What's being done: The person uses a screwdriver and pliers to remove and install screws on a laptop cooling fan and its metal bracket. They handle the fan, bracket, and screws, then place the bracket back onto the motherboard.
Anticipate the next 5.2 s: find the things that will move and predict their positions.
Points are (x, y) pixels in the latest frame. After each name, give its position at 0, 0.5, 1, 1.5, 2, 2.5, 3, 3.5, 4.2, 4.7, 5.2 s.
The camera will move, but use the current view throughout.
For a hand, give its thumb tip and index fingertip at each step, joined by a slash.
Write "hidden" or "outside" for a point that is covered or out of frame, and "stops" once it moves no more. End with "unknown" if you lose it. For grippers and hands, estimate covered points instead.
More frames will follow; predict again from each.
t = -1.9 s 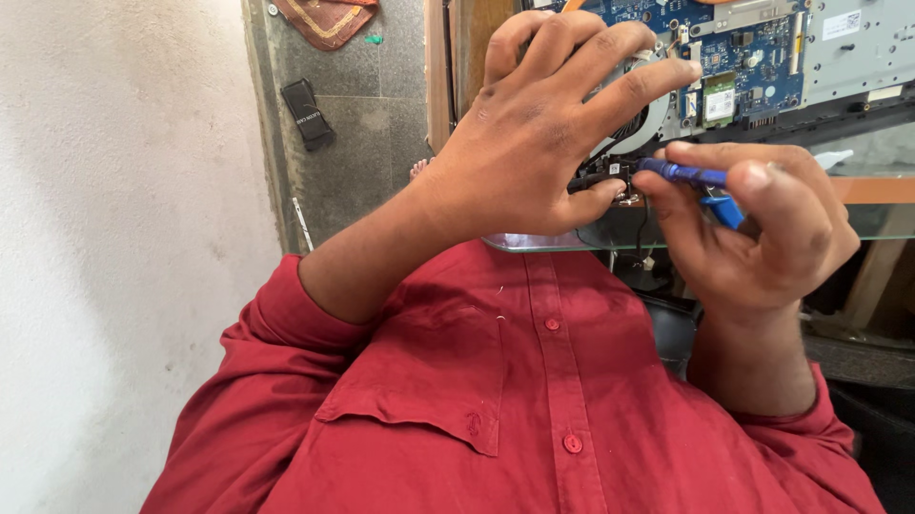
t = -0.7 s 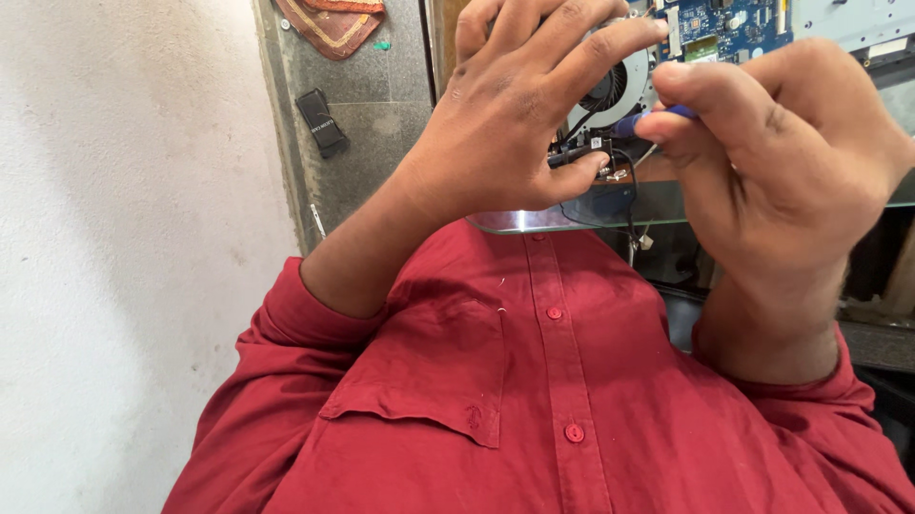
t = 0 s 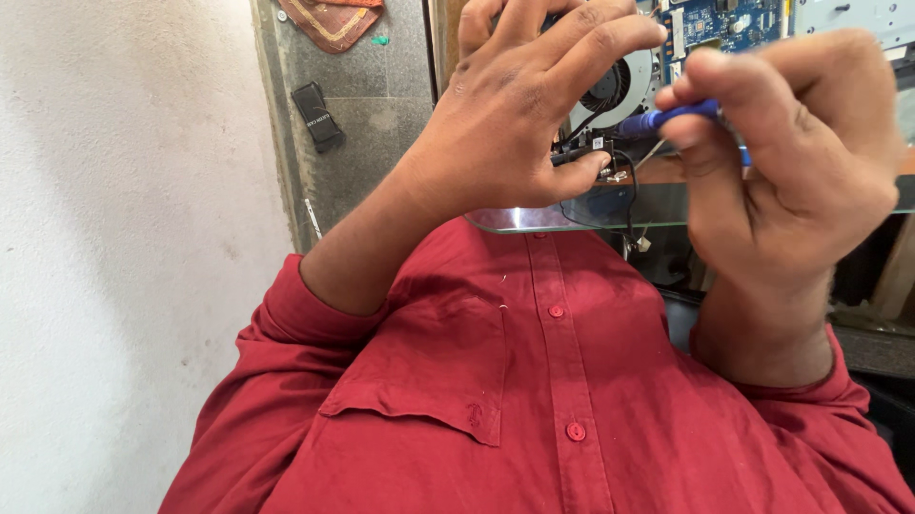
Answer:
blue precision screwdriver: (681, 114) (669, 124) (650, 130) (652, 131) (638, 131) (642, 127) (650, 125) (626, 129) (650, 123) (633, 134) (642, 124)
left hand: (598, 157)/(651, 33) (594, 163)/(632, 85) (597, 162)/(635, 83) (592, 163)/(629, 87) (590, 153)/(630, 84) (593, 157)/(629, 87) (593, 160)/(631, 85) (586, 159)/(633, 85) (592, 164)/(625, 91) (593, 161)/(629, 88) (587, 163)/(621, 93)
right hand: (652, 128)/(686, 95) (643, 130)/(682, 95) (637, 138)/(675, 94) (645, 134)/(678, 103) (633, 144)/(671, 114) (647, 140)/(671, 110) (638, 142)/(681, 114) (636, 128)/(655, 125) (646, 124)/(681, 103) (640, 132)/(673, 121) (643, 121)/(670, 112)

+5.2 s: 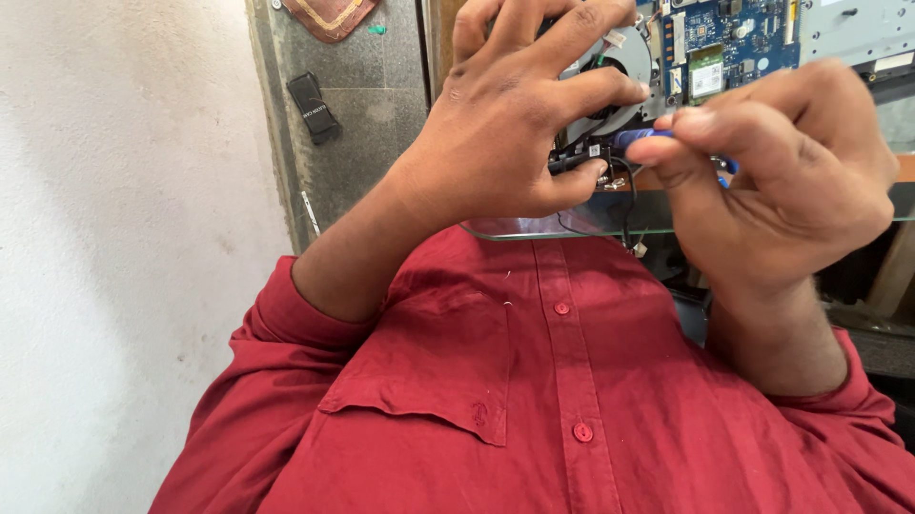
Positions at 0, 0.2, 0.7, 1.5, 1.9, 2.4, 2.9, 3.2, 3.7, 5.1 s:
blue precision screwdriver: (650, 137) (626, 142) (630, 137) (636, 129) (771, 155) (884, 177) (887, 148) (880, 113) (869, 44) (700, 210)
open laptop with exposed motherboard: (751, 34) (751, 34) (751, 34) (751, 34) (751, 34) outside outside outside outside outside
left hand: (594, 172)/(627, 99) (589, 167)/(635, 93) (601, 167)/(633, 95) (566, 170)/(608, 99) (564, 164)/(600, 76) (541, 146)/(553, 57) (560, 148)/(563, 57) (597, 154)/(577, 54) (522, 51)/outside (612, 197)/(622, 181)
right hand: (652, 132)/(681, 125) (646, 138)/(667, 139) (627, 135)/(645, 136) (600, 147)/(609, 128) (653, 174)/(703, 153) (857, 181)/outside (886, 148)/outside (859, 134)/outside (820, 67)/(856, 37) (656, 222)/(658, 204)

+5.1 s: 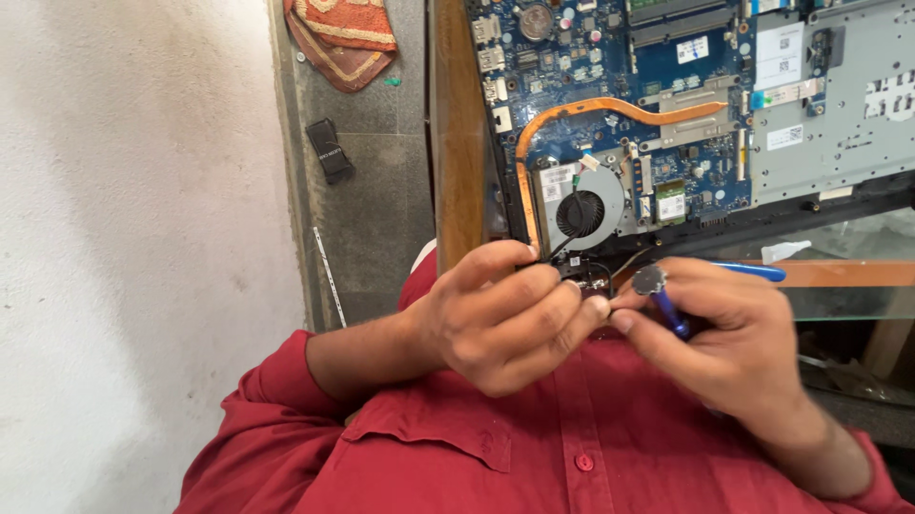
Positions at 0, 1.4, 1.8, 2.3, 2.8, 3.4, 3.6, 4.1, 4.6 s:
blue precision screwdriver: (668, 308) (570, 141) (620, 72) (710, 101) (635, 118) (613, 135) (596, 136) (582, 123) (562, 130)
left hand: (581, 308)/(588, 297) (566, 246)/(575, 198) (563, 234)/(575, 192) (558, 231)/(570, 183) (553, 230)/(571, 186) (550, 229)/(571, 185) (551, 226)/(570, 185) (549, 220)/(564, 181) (550, 215)/(563, 180)
right hand: (629, 316)/(630, 299) (568, 166)/(595, 145) (583, 115)/(622, 112) (658, 142)/(761, 44) (602, 140)/(685, 75) (586, 155)/(642, 101) (590, 138)/(643, 87) (556, 126)/(576, 86) (559, 132)/(568, 104)

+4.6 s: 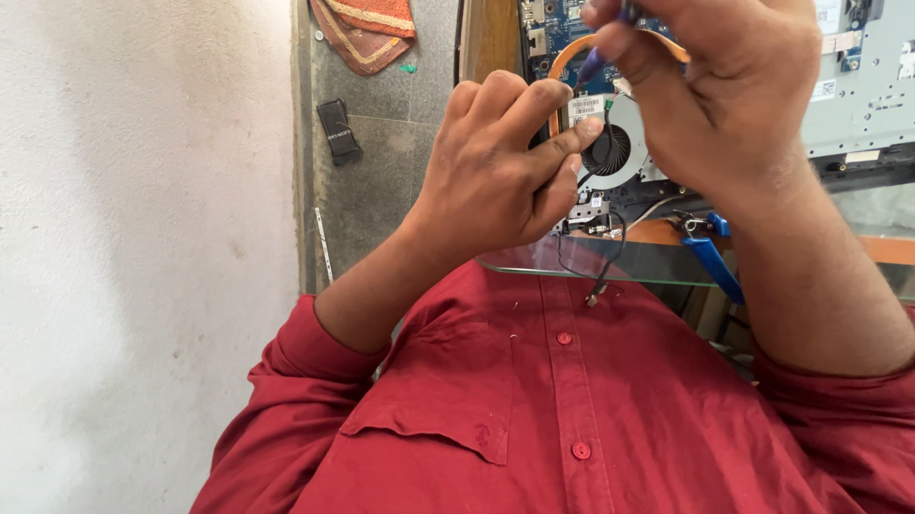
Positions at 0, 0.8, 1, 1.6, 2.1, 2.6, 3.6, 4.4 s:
blue precision screwdriver: (603, 50) (615, 42) (598, 66) hidden hidden hidden hidden outside
open laptop with exposed motherboard: (769, 60) (769, 60) (769, 60) (769, 60) (769, 60) (769, 60) (769, 60) (718, 48)
left hand: (575, 159)/(592, 124) (570, 153)/(588, 125) (568, 153)/(585, 124) (576, 137)/(572, 127) (565, 143)/(557, 135) (549, 148)/(538, 143) (539, 129)/(540, 118) (535, 143)/(538, 112)
right hand: (600, 54)/(615, 18) (578, 49)/(604, 26) (577, 62)/(584, 38) (578, 79)/(565, 47) (570, 52)/(544, 18) (515, 107)/(483, 41) (529, 71)/outside (885, 167)/outside

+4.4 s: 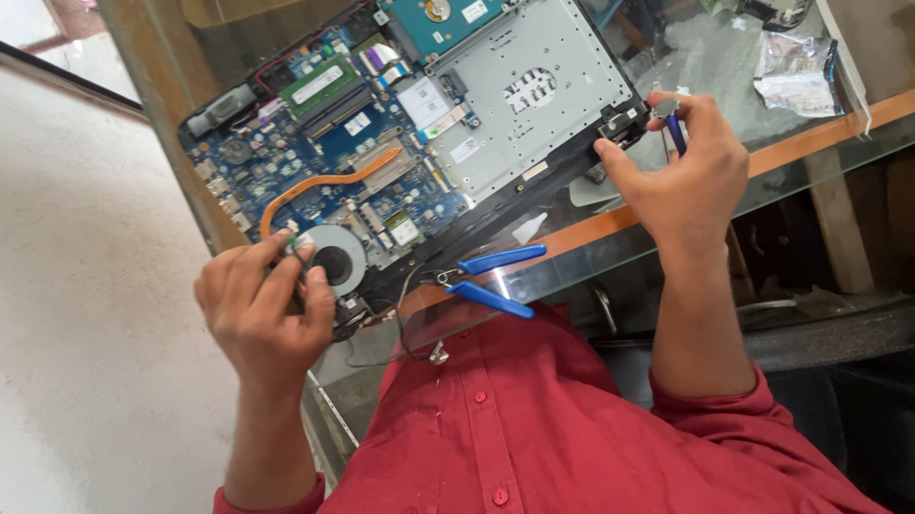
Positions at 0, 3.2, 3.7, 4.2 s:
open laptop with exposed motherboard: (417, 138) (333, 219) (424, 192) (412, 120)
left hand: (313, 272)/(304, 250) (339, 357)/(342, 342) (349, 349)/(334, 349) (295, 315)/(295, 314)

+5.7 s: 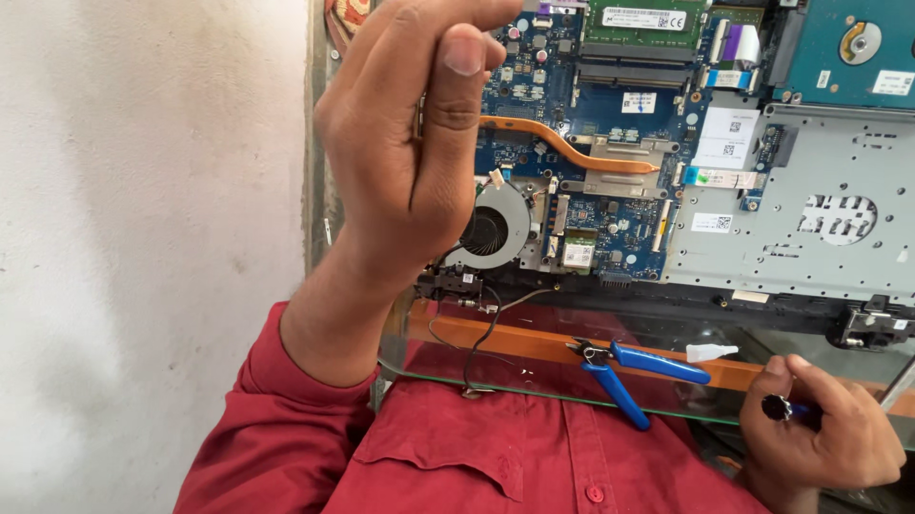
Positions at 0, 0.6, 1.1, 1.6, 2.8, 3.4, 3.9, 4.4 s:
blue precision screwdriver: (795, 411) (766, 372) (738, 320) (781, 408) hidden hidden hidden hidden
left hand: (451, 45)/(492, 28) (523, 81)/(535, 59) (636, 354)/(698, 332) (780, 415)/(806, 375) outside outside outside outside
right hand: (787, 367)/(795, 368) (745, 337)/(782, 333) (733, 342)/(758, 311) (789, 424)/(842, 426) outside outside outside outside

